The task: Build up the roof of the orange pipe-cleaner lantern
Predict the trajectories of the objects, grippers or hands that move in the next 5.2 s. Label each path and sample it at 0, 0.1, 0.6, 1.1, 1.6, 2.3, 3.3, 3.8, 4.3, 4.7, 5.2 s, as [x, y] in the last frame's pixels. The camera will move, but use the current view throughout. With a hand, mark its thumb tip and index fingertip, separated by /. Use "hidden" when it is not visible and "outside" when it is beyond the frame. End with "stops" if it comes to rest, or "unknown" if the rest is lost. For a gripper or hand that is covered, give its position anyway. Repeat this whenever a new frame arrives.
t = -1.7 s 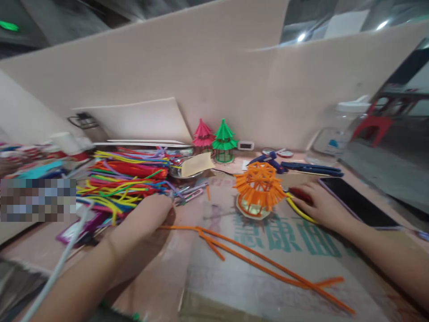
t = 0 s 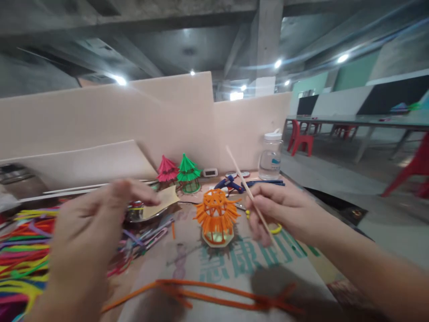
thin wooden stick: [249, 194] [254, 208] [251, 208] [221, 225] [199, 195] [181, 199] [197, 205] [222, 216] [242, 237] [235, 258] [222, 251]
dark blue cutters: [263, 182] [263, 182] [263, 182] [263, 182] [255, 183] [274, 165] [274, 199] [251, 223] [259, 234] [249, 250] [241, 235]
left hand: [139, 181]/[155, 196] [154, 188]/[161, 188] [233, 239]/[242, 243] [212, 211]/[221, 221] [201, 204]/[208, 202] [196, 201]/[204, 203] [193, 209]/[202, 219] [215, 227]/[227, 225] [222, 248]/[239, 254] [257, 293]/[247, 236] [234, 279]/[227, 227]
right hand: [249, 198]/[250, 212] [253, 194]/[252, 204] [248, 205]/[245, 212] [232, 235]/[235, 248] [262, 184]/[261, 179] [272, 175]/[273, 169] [252, 206]/[242, 189] [244, 229]/[232, 203] [257, 231]/[242, 211] [251, 244]/[239, 227] [252, 218]/[246, 200]

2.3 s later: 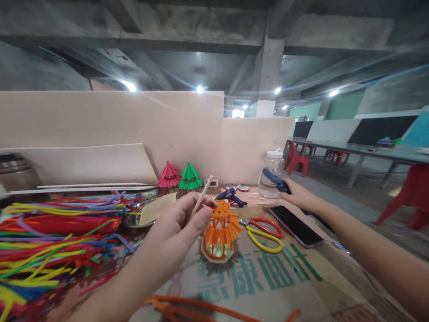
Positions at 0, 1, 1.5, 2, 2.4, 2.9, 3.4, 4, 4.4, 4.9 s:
thin wooden stick: [198, 204] [211, 212] [233, 226] [254, 248] [250, 269] [236, 261] [230, 221] [219, 203] [205, 191] [201, 187]
dark blue cutters: [276, 182] [284, 213] [258, 237] [269, 248] [259, 263] [251, 247] [262, 204] [285, 184] [270, 183] [257, 195]
left hand: [214, 207]/[217, 211] [209, 216]/[214, 227] [227, 236]/[238, 235] [236, 257]/[250, 266] [273, 308]/[261, 247] [248, 291]/[241, 236] [223, 225]/[235, 223] [217, 210]/[223, 216] [199, 198]/[202, 196] [198, 197]/[201, 193]
right hand: [275, 191]/[275, 186] [264, 217]/[253, 201] [251, 242]/[241, 214] [266, 244]/[254, 222] [260, 258]/[250, 238] [261, 231]/[257, 212] [264, 213]/[263, 202] [266, 196]/[265, 191] [269, 193]/[274, 188] [262, 198]/[265, 193]

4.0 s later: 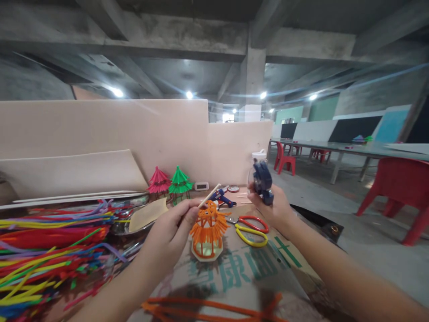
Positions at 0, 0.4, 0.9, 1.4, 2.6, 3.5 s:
thin wooden stick: [203, 202] [190, 192] [187, 189] [209, 217] [201, 316] [207, 289]
dark blue cutters: [263, 182] [255, 182] [246, 195] [262, 172] [263, 183] [251, 190]
bunch of orange pipe cleaners: [214, 310] [214, 310] [214, 310] [214, 310] [238, 314] [225, 292]
left hand: [200, 208]/[207, 214] [184, 198]/[188, 197] [183, 197]/[187, 195] [210, 219]/[209, 230] outside [198, 315]/outside
right hand: [246, 193]/[247, 189] [254, 191]/[259, 187] [250, 198]/[254, 193] [251, 179]/[247, 195] [245, 204]/[243, 206] [257, 200]/[259, 191]

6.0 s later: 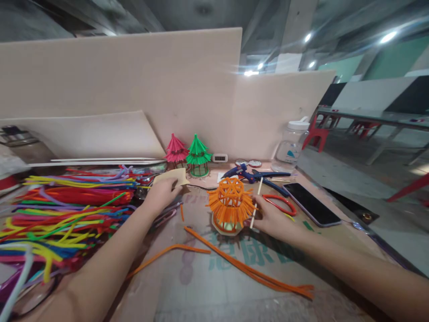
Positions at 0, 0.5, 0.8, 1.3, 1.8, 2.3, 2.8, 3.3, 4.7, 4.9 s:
orange pipe-cleaner lantern: [231, 206] [219, 185] [213, 180] [202, 172] stops
thin wooden stick: [257, 202] [266, 199] [272, 197] [284, 194] [266, 206] [276, 228] [262, 205] [257, 214] [264, 210] [263, 213]
tan sandpaper sheet: [172, 177] [159, 139] [201, 190] [244, 228] [248, 242] [248, 238] [250, 243] stops
left hand: [182, 186]/[180, 183] [142, 152]/[143, 137] [177, 197]/[200, 175] [244, 263]/[260, 252] [242, 249]/[243, 230] [243, 252]/[243, 234] [244, 251]/[241, 234] [242, 234]/[242, 235] [240, 235]/[246, 236] [246, 239]/[247, 242]
right hand: [245, 221]/[246, 208] [222, 199]/[219, 194] unknown

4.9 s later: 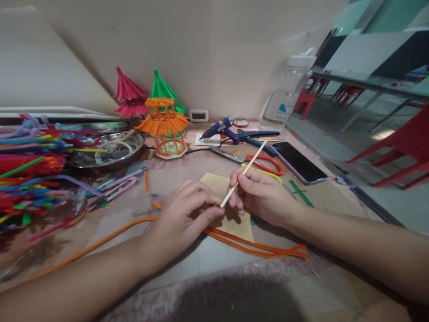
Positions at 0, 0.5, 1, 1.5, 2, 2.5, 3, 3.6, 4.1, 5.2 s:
thin wooden stick: [244, 174] [248, 171] [247, 174] [258, 152] [253, 178] [250, 179] [250, 180] [246, 174] [249, 175] [246, 179]
right hand: [237, 176]/[235, 187] [240, 181]/[237, 189] [240, 182]/[238, 191] [231, 183]/[239, 186] [226, 198]/[231, 204] [225, 199]/[230, 206] [225, 198]/[230, 207] [225, 198]/[230, 206] [225, 200]/[229, 207] [224, 201]/[228, 210]

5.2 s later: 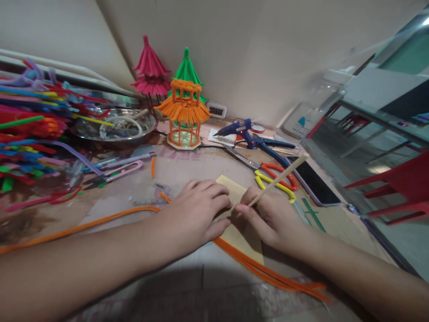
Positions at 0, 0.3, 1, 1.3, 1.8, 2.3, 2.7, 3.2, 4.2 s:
thin wooden stick: [270, 188] [275, 187] [274, 186] [271, 189] [264, 190] [261, 190] [271, 182] [277, 185] hidden
left hand: [231, 221]/[232, 213] [231, 221]/[231, 212] [231, 222]/[230, 213] [230, 222]/[229, 214] [238, 215]/[237, 215] [244, 224]/[241, 221] [230, 211]/[228, 223] [226, 199]/[220, 200] [87, 126]/[105, 126]
right hand: [241, 207]/[242, 218] [241, 205]/[243, 216] [241, 206]/[244, 216] [240, 207]/[242, 217] [259, 190]/[255, 197] [258, 191]/[254, 201] [261, 188]/[251, 193] [258, 191]/[250, 193] unknown

